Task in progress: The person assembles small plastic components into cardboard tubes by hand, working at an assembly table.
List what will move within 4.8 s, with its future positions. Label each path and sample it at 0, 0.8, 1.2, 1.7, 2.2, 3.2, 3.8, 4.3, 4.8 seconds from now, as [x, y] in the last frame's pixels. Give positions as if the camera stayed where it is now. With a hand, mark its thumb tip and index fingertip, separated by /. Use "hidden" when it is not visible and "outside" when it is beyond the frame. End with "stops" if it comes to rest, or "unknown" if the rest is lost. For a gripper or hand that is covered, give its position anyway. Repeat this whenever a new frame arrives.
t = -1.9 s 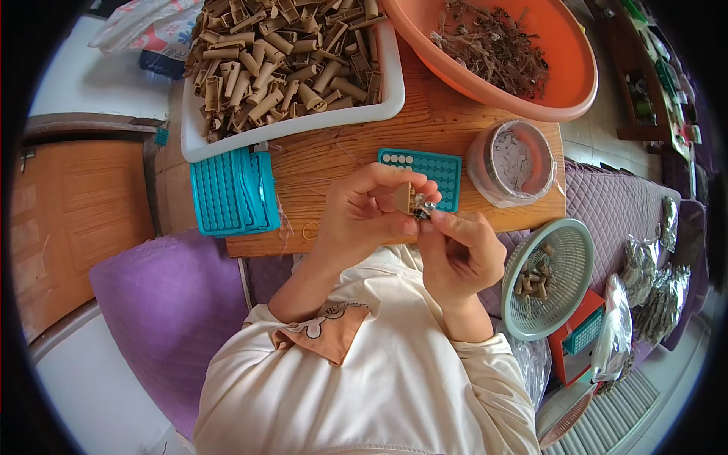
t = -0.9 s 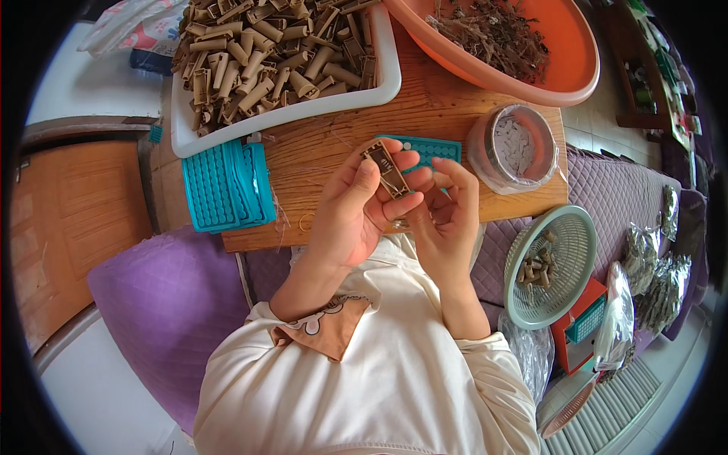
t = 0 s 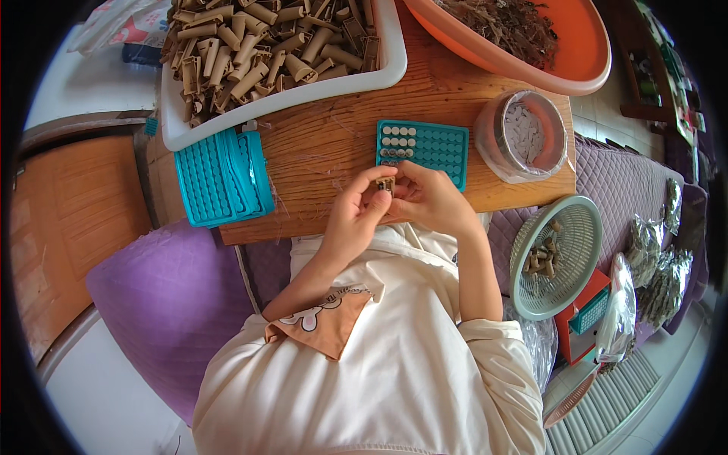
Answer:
tan half-tube housing: [386, 185] [374, 183] [373, 183] [372, 190] [376, 193] [382, 191] [371, 200] [377, 194] [381, 199]
left hand: [388, 193]/[395, 172] [372, 180]/[383, 154] [375, 180]/[383, 162] [373, 183]/[383, 170] [381, 189]/[392, 176] [387, 197]/[396, 177] [378, 208]/[391, 196] [379, 198]/[392, 189] [384, 205]/[397, 192]
right hand: [391, 197]/[398, 185] [427, 141]/[416, 121] [389, 190]/[384, 183] [417, 154]/[420, 145] [391, 195]/[390, 186] [396, 195]/[400, 188] [383, 180]/[366, 153] [314, 5]/outside outside

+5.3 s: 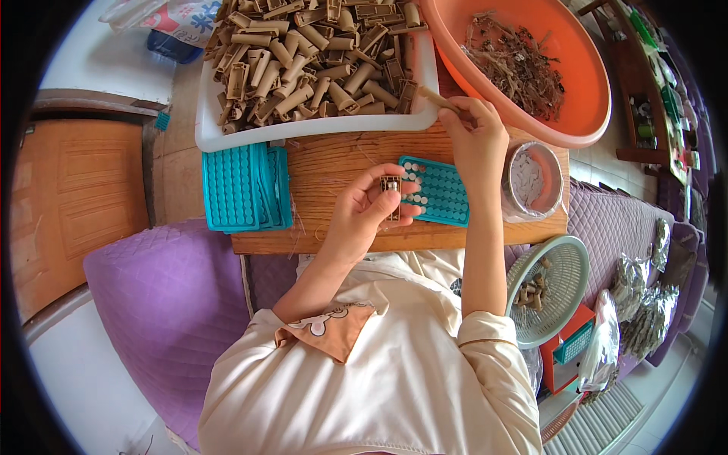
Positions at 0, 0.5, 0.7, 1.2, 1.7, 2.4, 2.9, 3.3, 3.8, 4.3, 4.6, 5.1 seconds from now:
tan half-tube housing: [391, 196] [403, 187] [411, 188] [426, 200] [414, 206] [407, 195] [417, 194] [413, 203] [418, 205] stops
small wired light component: [391, 200] [405, 190] [414, 195] hidden hidden hidden hidden hidden hidden hidden hidden hidden
tan half-tube cover: [439, 101] [436, 188] [436, 190] [438, 201] [415, 197] [410, 192] [419, 192] [415, 201] [419, 204] stops
left hand: [396, 192]/[399, 169] [389, 184]/[400, 154] [406, 197]/[409, 162] [433, 220]/[431, 179] [424, 217]/[426, 177] [402, 193]/[415, 174] [402, 180]/[424, 169] [398, 185]/[421, 183] [403, 189]/[425, 187] [403, 192]/[427, 189] [400, 192]/[423, 190] [405, 192]/[429, 193]
right hand: [447, 115]/[454, 95] [447, 194]/[444, 178] [445, 203]/[446, 184] [438, 211]/[437, 196] [412, 216]/[428, 200] [497, 204]/[499, 192] [520, 170]/[518, 165] [527, 170]/[524, 160] [524, 169]/[523, 160] [527, 170]/[524, 158] [533, 166]/[531, 156] [541, 178]/[541, 175]

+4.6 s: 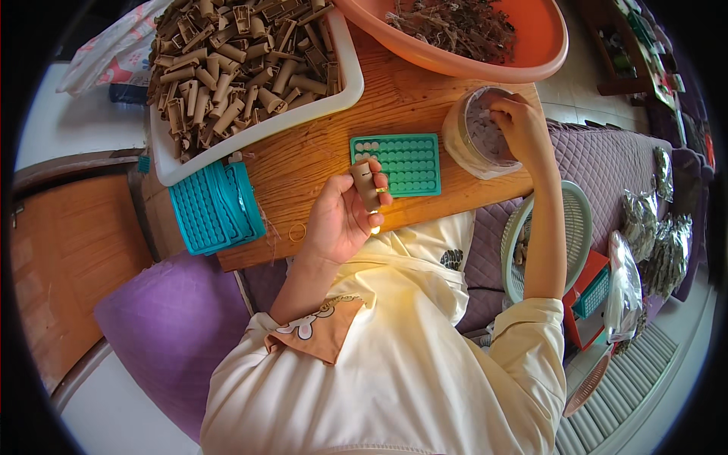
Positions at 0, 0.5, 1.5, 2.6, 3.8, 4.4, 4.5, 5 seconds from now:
tan half-tube housing: [366, 185] [372, 188] [390, 201] [410, 209] hidden hidden hidden hidden
tan half-tube cover: [367, 184] [373, 187] [392, 201] [412, 209] hidden hidden hidden hidden
small white plastic tab: hidden [502, 120] [406, 179] hidden hidden hidden hidden hidden
tan half-tube housing: hidden hidden hidden hidden [291, 23] [276, 24] [300, 35] [325, 80]
left hand: [348, 175]/[372, 167] [354, 174]/[380, 169] [368, 176]/[408, 178] [402, 192]/[420, 184] [297, 34]/[284, 22] [292, 20]/[292, 19] [311, 33]/[319, 30] [351, 77]/[346, 77]
right hand: [497, 114]/[492, 104] [508, 124]/[508, 121] [426, 177]/[424, 164] [434, 210]/[422, 192] outside outside outside unknown

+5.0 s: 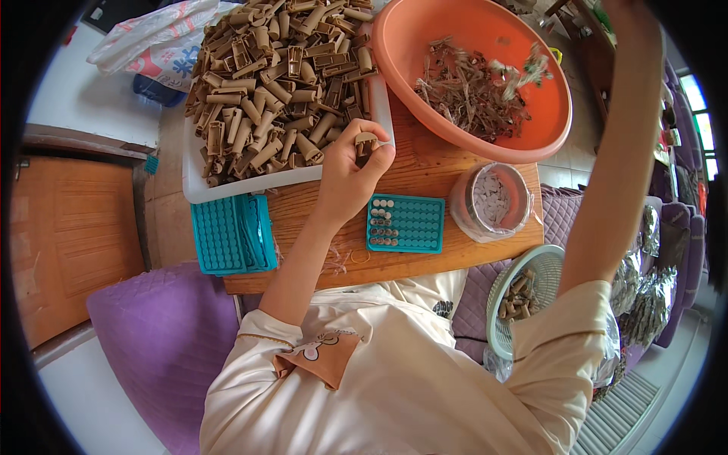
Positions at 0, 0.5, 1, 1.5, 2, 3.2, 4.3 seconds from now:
tan half-tube housing: [365, 144] [363, 146] [368, 145] [369, 146] [367, 145] [382, 166] [395, 253]
small wired light component: [515, 54] [519, 63] [517, 55] [516, 48] [577, 44] [553, 102] [420, 246]
left hand: [388, 147]/[383, 145] [396, 146]/[390, 145] [391, 147]/[385, 146] [391, 148]/[385, 147] [390, 147]/[386, 147] [415, 171]/[411, 141] [428, 258]/[414, 241]

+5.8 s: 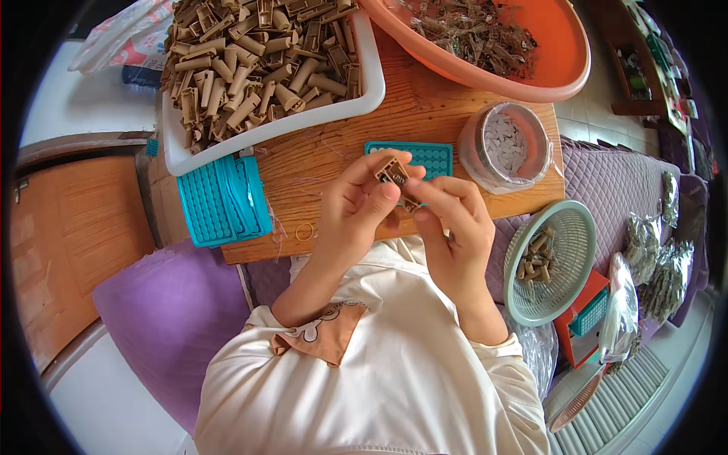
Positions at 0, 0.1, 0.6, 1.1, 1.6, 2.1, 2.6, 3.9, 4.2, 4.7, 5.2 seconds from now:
tan half-tube housing: [397, 182] [395, 177] [388, 178] [386, 194] [352, 203] [363, 203] [357, 210] [347, 220] [362, 221] [369, 226] [386, 242]
small wired light component: [399, 184] [395, 177] [388, 178] [387, 197] [353, 205] [364, 208] [359, 215] [349, 225] hidden hidden hidden
left hand: [391, 186]/[402, 157] [387, 178]/[400, 150] [364, 169]/[393, 155] [391, 202]/[396, 180] [347, 199]/[354, 178] [360, 203]/[364, 177] [357, 206]/[365, 192] [348, 216]/[356, 201] [363, 222]/[371, 204] [369, 230]/[378, 212] [388, 253]/[397, 233]
right hand: [419, 213]/[414, 186] [420, 204]/[423, 173] [418, 212]/[415, 161] [391, 205]/[393, 181] [404, 154]/[405, 137] [378, 196]/[376, 186] [405, 172]/[407, 157] [398, 197]/[399, 182] [375, 221]/[377, 213] [382, 228]/[384, 224] [394, 249]/[379, 218]

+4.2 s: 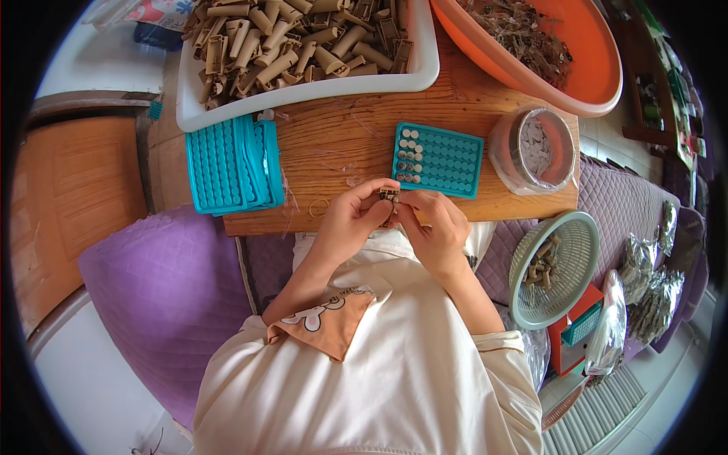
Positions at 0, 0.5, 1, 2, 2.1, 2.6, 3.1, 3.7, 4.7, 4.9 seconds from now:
tan half-tube housing: [389, 202] [394, 208] [410, 227] [354, 180] [360, 182] [357, 164] [408, 150] [386, 146] [420, 192] [430, 205]
small wired light component: hidden hidden hidden hidden hidden [362, 178] [409, 155] hidden [448, 184] [459, 196]
tan half-tube cover: hidden hidden hidden outside outside outside [457, 139] [439, 33] hidden hidden
left hand: [388, 203]/[397, 186] [393, 212]/[404, 195] [412, 239]/[423, 219] [354, 186]/[366, 167] [362, 189]/[374, 170] [342, 156]/[355, 133] [396, 148]/[402, 115] [369, 134]/[375, 115] [418, 188]/[425, 170] [427, 204]/[438, 187]
right hand: [403, 204]/[410, 195] [408, 212]/[414, 207] [419, 235]/[408, 201] [311, 18]/[304, 3] outside outside [465, 156]/[466, 133] [437, 57]/[446, 43] [563, 253]/[566, 250] [554, 245]/[559, 239]

